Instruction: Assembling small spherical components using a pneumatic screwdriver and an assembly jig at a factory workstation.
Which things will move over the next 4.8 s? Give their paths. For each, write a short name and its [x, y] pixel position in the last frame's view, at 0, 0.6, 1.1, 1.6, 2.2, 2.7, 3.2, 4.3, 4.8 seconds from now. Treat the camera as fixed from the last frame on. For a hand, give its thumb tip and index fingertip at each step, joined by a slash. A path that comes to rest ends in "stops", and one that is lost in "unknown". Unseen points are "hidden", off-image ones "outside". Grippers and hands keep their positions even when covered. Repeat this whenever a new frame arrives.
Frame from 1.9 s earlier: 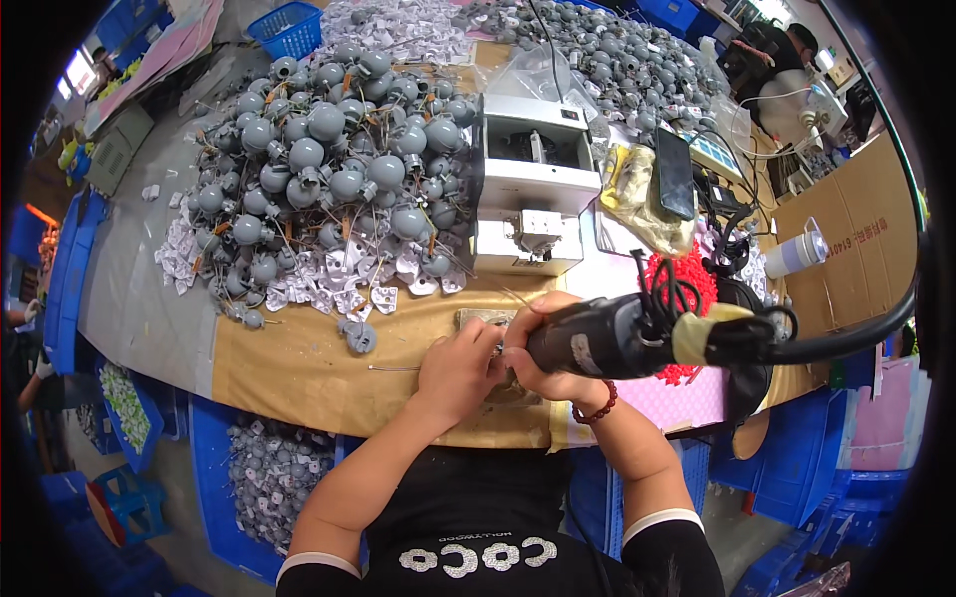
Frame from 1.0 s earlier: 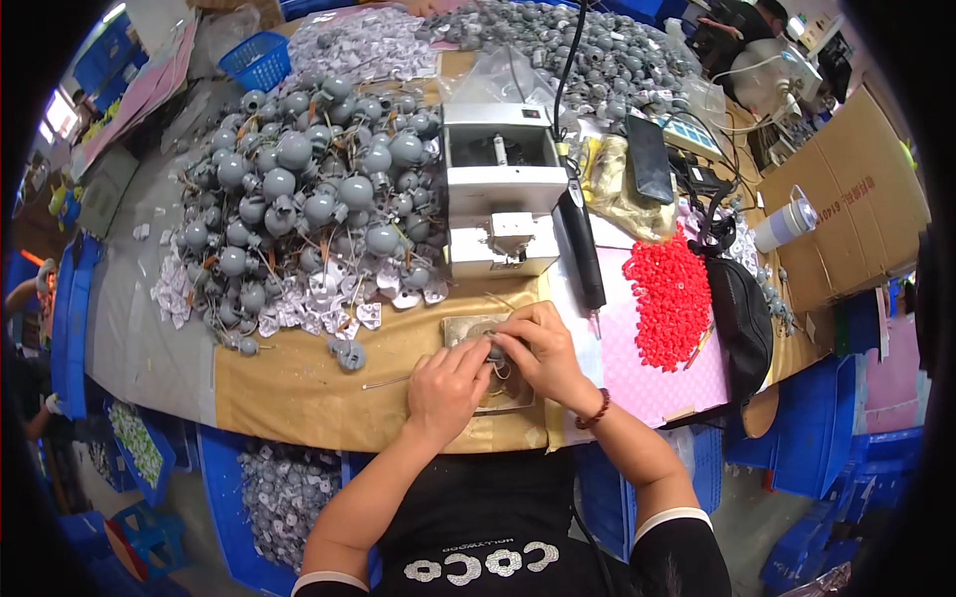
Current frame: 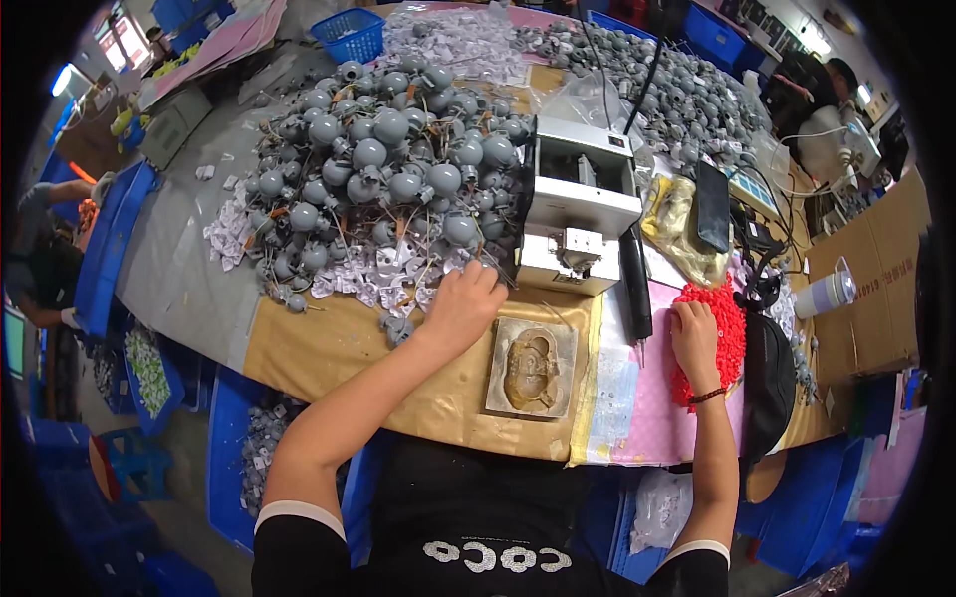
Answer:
grey ball assembly with cords: [396, 330] [396, 330] [396, 330] [409, 334] [497, 444] [508, 401] [513, 368] [552, 351] [548, 346]
white plastic plate: [489, 315] [478, 347] [531, 359] [533, 358] [533, 359] [530, 356] [531, 353] [534, 355] hidden
left hand: [488, 304]/[490, 298] [486, 369]/[486, 343] [529, 378]/[526, 340] [411, 327]/[406, 316] [516, 410]/[520, 410] [517, 409]/[521, 386] [507, 390]/[529, 357] [514, 387]/[531, 365] [530, 371]/[536, 346]
right hand: [676, 316]/[676, 310] [686, 325]/[684, 312] [550, 371]/[547, 361] [544, 375]/[540, 353] [550, 413]/[531, 393] [547, 380]/[534, 364] [554, 394]/[541, 368] [560, 359]/[560, 317] [553, 355]/[558, 318]

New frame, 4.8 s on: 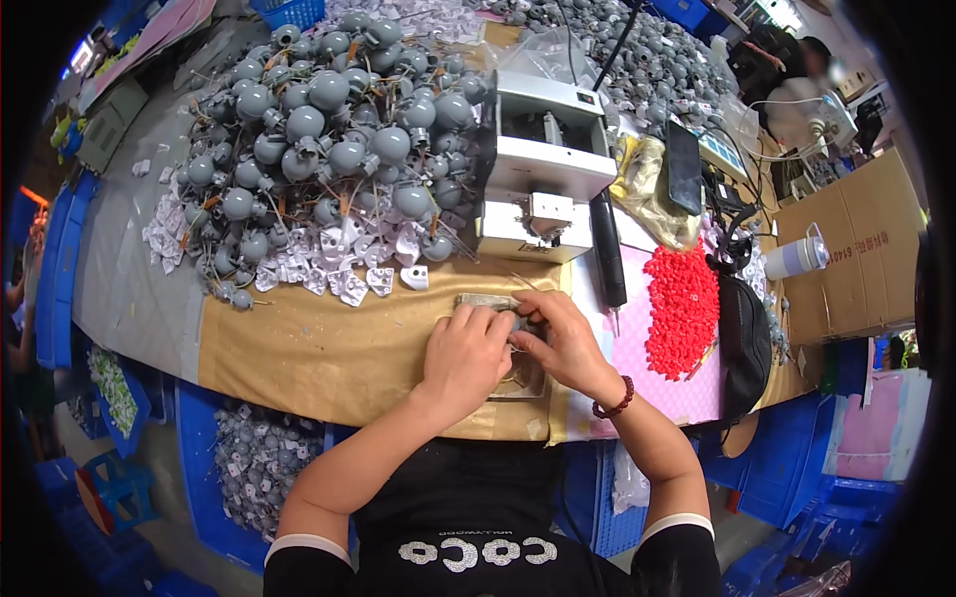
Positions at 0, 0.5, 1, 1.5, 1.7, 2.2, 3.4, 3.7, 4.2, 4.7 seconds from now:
black powered screwdriver: [608, 251] [642, 215] [665, 133] [630, 249] [634, 260] [634, 293] [597, 254] stops
white plastic plate: [414, 276] [414, 276] [414, 276] [414, 276] [414, 276] [414, 276] [414, 276] [414, 276] [414, 276] [447, 299]
left hand: [500, 351]/[506, 324] [503, 351]/[508, 323] [503, 351]/[505, 322] [502, 349]/[501, 324] [502, 348]/[501, 323] [498, 348]/[503, 325] [500, 353]/[505, 330] [500, 355]/[504, 333] [277, 423]/[283, 396] [422, 288]/[434, 271]
right hand: [524, 331]/[527, 291] [626, 245]/[655, 225] [569, 155]/[605, 108] [531, 291]/[573, 197] [525, 304]/[563, 215] [518, 324]/[560, 240] [598, 279]/[603, 254] [525, 299]/[526, 297] [632, 286]/[627, 277] [656, 277]/[650, 269]

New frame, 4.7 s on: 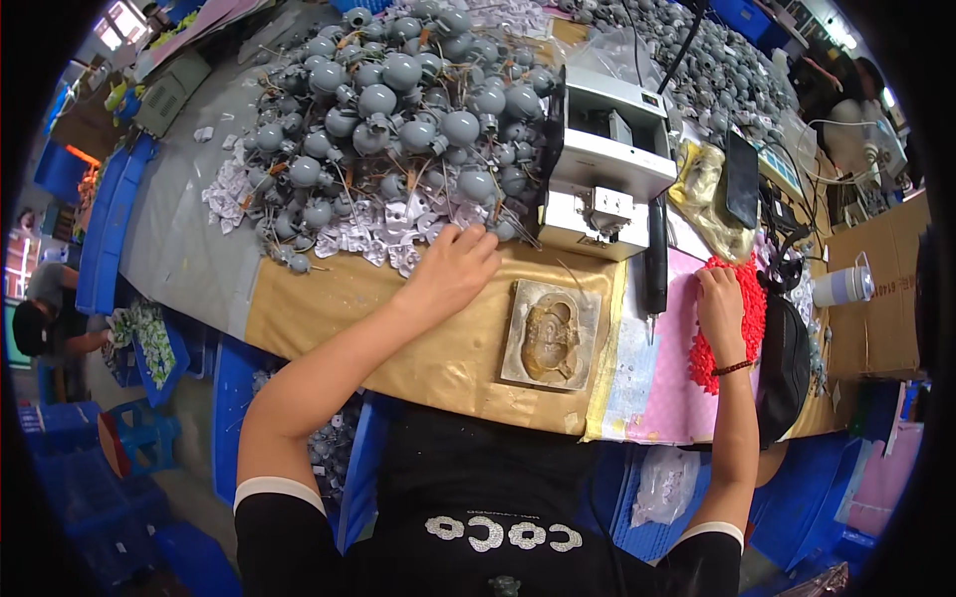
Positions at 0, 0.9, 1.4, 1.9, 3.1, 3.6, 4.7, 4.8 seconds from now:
grey ball assembly with cords: [503, 230] [503, 230] [502, 231] [463, 246] [515, 362] [532, 343] [535, 329] [536, 328]
white plastic plate: [504, 283] [560, 331] [550, 324] stops
left hand: [478, 270]/[492, 255] [550, 349]/[559, 326] [510, 250]/[509, 225] [461, 233]/[462, 225] [525, 380]/[514, 339] [540, 359]/[533, 323] [527, 347]/[551, 328] [526, 347]/[550, 328]
right hand: [706, 287]/[701, 278] [597, 335]/[599, 327] [562, 352]/[555, 333] [594, 327]/[599, 295] [563, 359]/[555, 346] [564, 354]/[556, 334] [576, 358]/[559, 335] [579, 358]/[561, 335]

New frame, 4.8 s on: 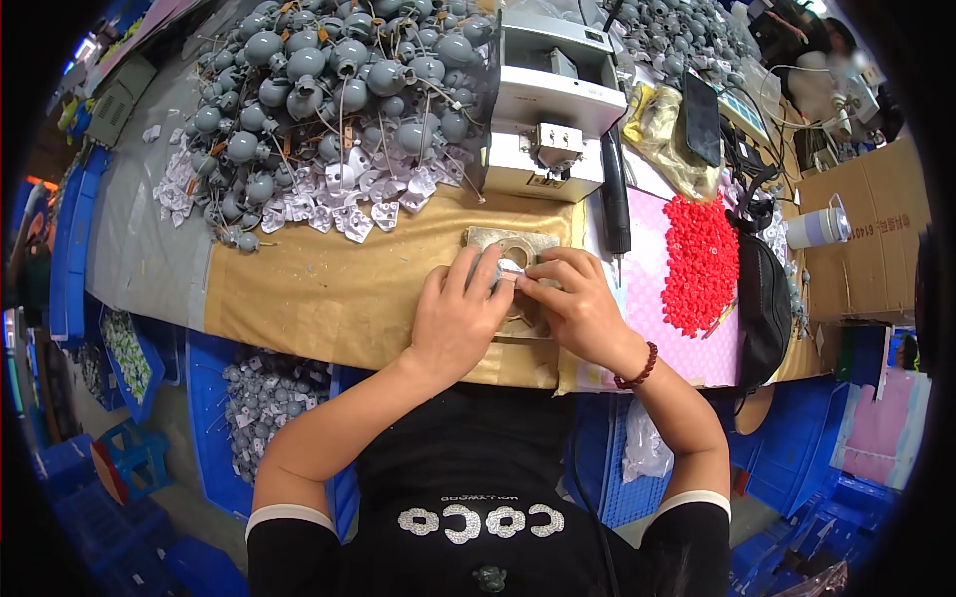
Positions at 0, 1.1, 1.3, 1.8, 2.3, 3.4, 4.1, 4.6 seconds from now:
black powered screwdriver: [615, 194] [615, 194] [615, 194] [615, 194] [620, 196] [627, 174] [634, 237] [660, 157]
grey ball assembly with cords: [493, 278] [521, 269] [510, 270] [520, 259] [518, 263] [513, 269] [511, 271] [514, 262]
left hand: [485, 300]/[508, 276] [483, 303]/[509, 282] [484, 305]/[507, 286] [505, 288]/[513, 257] [509, 287]/[513, 259] [508, 284]/[509, 255] [506, 282]/[508, 261] [505, 282]/[503, 252]
right hand: [543, 306]/[521, 283] [557, 270]/[547, 236] [524, 272]/[528, 256] [515, 271]/[533, 242] [610, 184]/[639, 159] [528, 213]/[578, 123] [511, 259]/[550, 182] [596, 183]/[611, 154]

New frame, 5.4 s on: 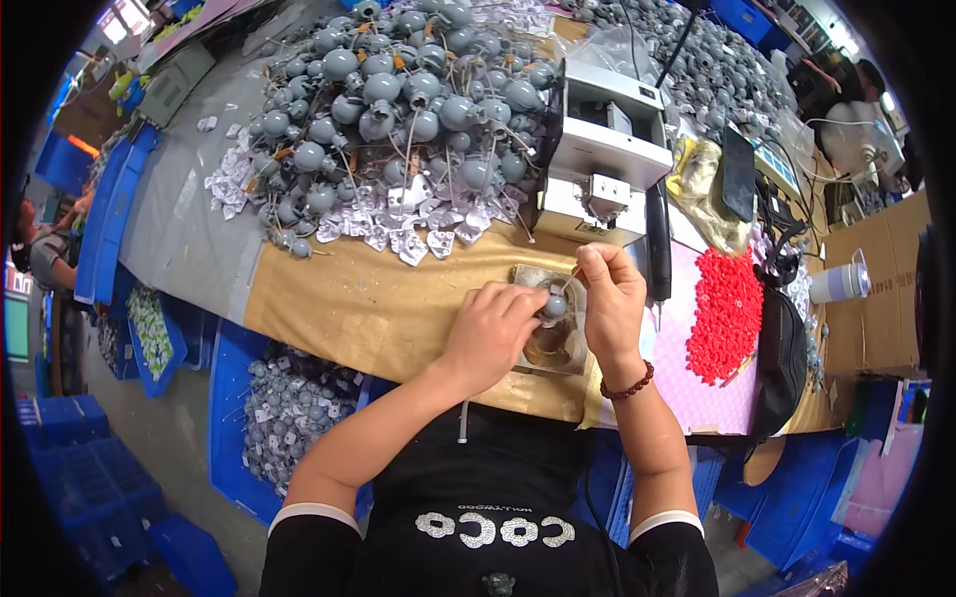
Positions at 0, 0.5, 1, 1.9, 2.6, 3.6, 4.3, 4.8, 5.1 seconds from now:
grey ball assembly with cords: hidden hidden hidden [330, 67] [341, 6] [507, 359] [523, 345] [568, 323] [578, 305]
white plastic plate: hidden hidden [400, 257] [550, 314] [544, 312] [552, 314] stops
small red plastic piece: hidden hidden hidden [591, 316] hidden [549, 314] hidden hidden hidden
left hand: [528, 328]/[537, 302] [358, 301]/[360, 273] [412, 279]/[411, 265] [358, 69]/[325, 42] [363, 23]/outside [520, 375]/[515, 341] [529, 357]/[530, 328] [530, 348]/[547, 316] [535, 341]/[546, 315]
right hand: [574, 261]/[571, 261] [693, 285]/[695, 269] [701, 289]/[701, 288] [597, 323]/[602, 313] [551, 332]/[550, 318] [569, 351]/[562, 333] [567, 341]/[551, 315] [595, 341]/[587, 318] [590, 310]/[596, 283]

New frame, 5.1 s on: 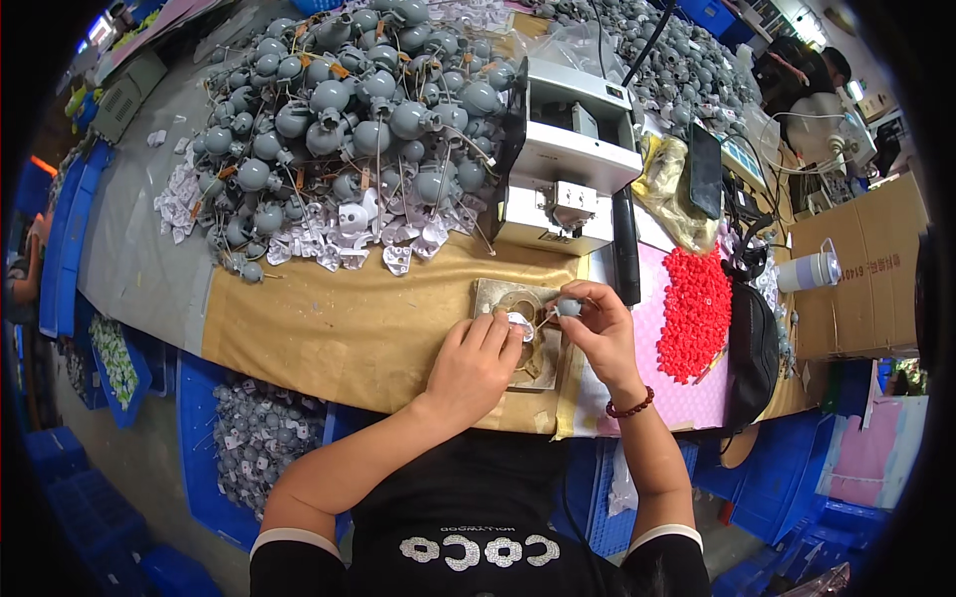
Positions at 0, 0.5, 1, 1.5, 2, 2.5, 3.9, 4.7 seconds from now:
black powered screwdriver: [626, 246] [626, 246] [626, 246] [623, 246] [764, 240] [638, 147] [638, 325] [617, 235]
grey ball assembly with cords: [545, 316] [541, 307] [522, 316] [525, 320] stops
left hand: [502, 357]/[513, 329] [502, 359]/[511, 331] [498, 356]/[506, 336] [512, 339]/[519, 311] [511, 340]/[518, 313] stops
right hand: [558, 321]/[563, 293] [550, 311]/[546, 284] [521, 332]/[537, 304] [610, 246]/[629, 222] [667, 228]/[744, 174] [569, 178]/[600, 148] [520, 326]/[576, 255] [578, 292]/[585, 270]

